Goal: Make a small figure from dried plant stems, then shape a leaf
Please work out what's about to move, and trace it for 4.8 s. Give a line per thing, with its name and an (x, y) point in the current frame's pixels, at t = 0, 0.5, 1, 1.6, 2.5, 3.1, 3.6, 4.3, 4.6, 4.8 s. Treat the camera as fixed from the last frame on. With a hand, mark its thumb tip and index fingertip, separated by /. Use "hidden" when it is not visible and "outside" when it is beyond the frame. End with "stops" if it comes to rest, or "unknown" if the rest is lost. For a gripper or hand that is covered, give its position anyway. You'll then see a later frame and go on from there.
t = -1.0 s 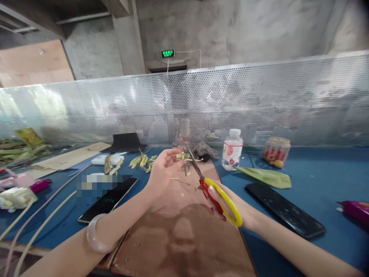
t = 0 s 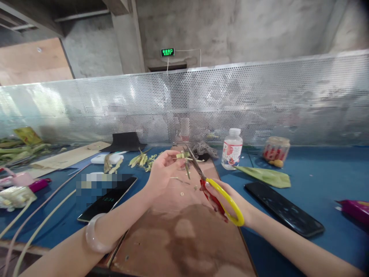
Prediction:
scissors with yellow and red handles: (205, 180) (206, 181) (205, 181) (208, 179) (205, 181) (206, 182) (206, 181) (210, 174) stops
small green plant-stem figure: (184, 158) (184, 157) (184, 158) (184, 157) (187, 160) (187, 160) (187, 161) (185, 162) (191, 169) (193, 172)
left hand: (183, 161)/(180, 155) (185, 160)/(180, 155) (184, 161)/(179, 155) (183, 161)/(178, 156) (187, 164)/(181, 158) (186, 163)/(181, 158) (186, 162)/(181, 157) (187, 162)/(181, 156) (193, 171)/(186, 158) (196, 176)/(191, 163)
right hand: (201, 183)/(205, 193) (203, 184)/(201, 193) (203, 183)/(202, 195) (207, 179)/(203, 193) (205, 182)/(199, 193) (205, 182)/(201, 196) (204, 180)/(204, 199) (208, 172)/(204, 189) (211, 173)/(205, 187) (212, 172)/(205, 186)

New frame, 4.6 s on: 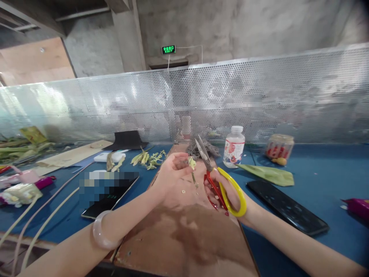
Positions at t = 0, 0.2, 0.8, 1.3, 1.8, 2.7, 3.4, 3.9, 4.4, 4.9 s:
scissors with yellow and red handles: (212, 170) (212, 170) (223, 166) (224, 165) (227, 165) (224, 168) (229, 167) (228, 167) (219, 171) (216, 175)
small green plant-stem figure: (193, 167) (195, 169) (199, 178) (204, 176) (204, 176) (203, 176) (201, 172) (198, 168) (195, 165) (201, 170)
left hand: (194, 169)/(187, 156) (197, 173)/(192, 160) (205, 185)/(198, 172) (204, 179)/(203, 174) (202, 178)/(204, 176) (202, 176)/(201, 176) (199, 173)/(199, 173) (197, 171)/(197, 166) (194, 168)/(196, 162) (201, 175)/(200, 167)
right hand: (212, 171)/(206, 185) (214, 170)/(206, 184) (207, 176)/(212, 177) (207, 176)/(215, 177) (210, 175)/(216, 174) (211, 172)/(217, 180) (215, 169)/(221, 180) (213, 171)/(220, 178) (205, 179)/(213, 181) (203, 185)/(211, 182)

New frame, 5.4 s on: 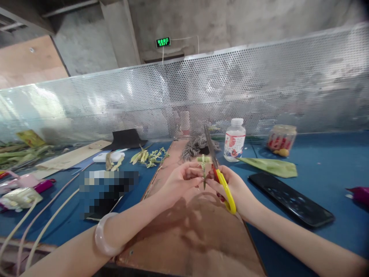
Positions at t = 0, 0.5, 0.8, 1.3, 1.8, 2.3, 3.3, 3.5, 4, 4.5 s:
small green plant-stem figure: (204, 165) (205, 166) (205, 166) (205, 166) (197, 159) (203, 166) (199, 170) (199, 171) (196, 170) (193, 174)
left hand: (205, 180)/(204, 167) (201, 178)/(204, 174) (203, 177)/(204, 177) (202, 177)/(204, 178) (202, 172)/(200, 177) (202, 177)/(204, 180) (209, 183)/(213, 186) (208, 181)/(213, 184) (206, 180)/(206, 182) (204, 181)/(211, 179)
right hand: (205, 179)/(212, 176) (205, 180)/(213, 178) (204, 181)/(210, 179) (204, 180)/(210, 180) (202, 177)/(207, 173) (204, 182)/(206, 181) (202, 188)/(202, 187) (203, 188)/(204, 187) (203, 188)/(208, 185) (207, 181)/(211, 182)

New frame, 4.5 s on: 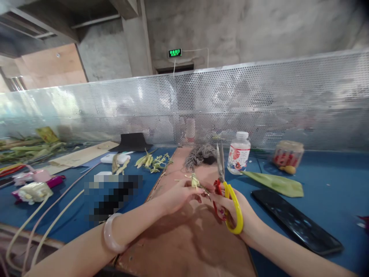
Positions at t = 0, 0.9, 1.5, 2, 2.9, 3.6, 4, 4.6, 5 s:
scissors with yellow and red handles: (223, 183) (225, 182) (223, 183) (221, 186) (221, 185) (220, 188) (223, 185) (233, 177) (235, 176)
small green plant-stem figure: (196, 184) (199, 181) (197, 182) (195, 185) (195, 185) (194, 183) (194, 185) (202, 181) (205, 181)
left hand: (207, 193)/(213, 191) (202, 190)/(209, 185) (207, 193)/(207, 197) (207, 196)/(213, 197) (204, 196)/(204, 203) (209, 196)/(210, 196) (206, 197)/(205, 200) stops
right hand: (209, 192)/(214, 194) (212, 191)/(218, 194) (209, 192)/(216, 189) (208, 193)/(215, 190) (208, 193)/(215, 189) (209, 198)/(214, 189) (211, 196)/(217, 187) (218, 184)/(226, 182) (221, 181)/(227, 182)

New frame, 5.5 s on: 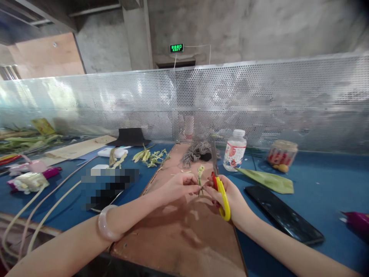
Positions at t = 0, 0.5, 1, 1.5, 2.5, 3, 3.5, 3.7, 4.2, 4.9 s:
scissors with yellow and red handles: (217, 177) (214, 178) (214, 178) (215, 179) (210, 188) (212, 182) (209, 184) (213, 182) stops
left hand: (202, 188)/(201, 190) (201, 188)/(199, 191) (201, 188)/(199, 191) (200, 186)/(200, 190) (204, 188)/(208, 188) (202, 186)/(204, 182) stops
right hand: (203, 187)/(210, 182) (202, 187)/(209, 183) (203, 187)/(209, 183) (203, 190)/(209, 183) (200, 196)/(207, 186) (201, 189)/(207, 183) (199, 194)/(206, 185) stops

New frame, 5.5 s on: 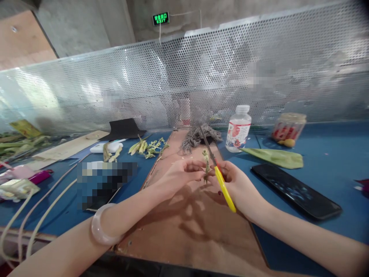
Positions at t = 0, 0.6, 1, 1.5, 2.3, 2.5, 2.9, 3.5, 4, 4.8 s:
scissors with yellow and red handles: (216, 167) (226, 158) (228, 158) (222, 162) (222, 161) (221, 162) (221, 162) (218, 164) (217, 166) (216, 167)
small green plant-stem figure: (206, 162) (203, 161) (206, 165) (208, 167) (210, 175) (210, 178) (211, 181) (207, 181) (207, 187) (211, 192)
left hand: (205, 175)/(206, 167) (202, 173)/(205, 168) (205, 179)/(209, 175) (206, 182)/(211, 179) (209, 178)/(210, 177) (207, 172)/(209, 174) (204, 167)/(204, 168) (203, 170)/(205, 170) (204, 171)/(202, 174) (204, 175)/(206, 178)
right hand: (205, 181)/(212, 170) (213, 170)/(219, 170) (209, 169)/(220, 163) (208, 173)/(215, 167) (209, 173)/(218, 167) (208, 175)/(217, 168) (209, 176)/(217, 168) (208, 176)/(215, 170) (209, 180)/(213, 171) (207, 179)/(213, 173)

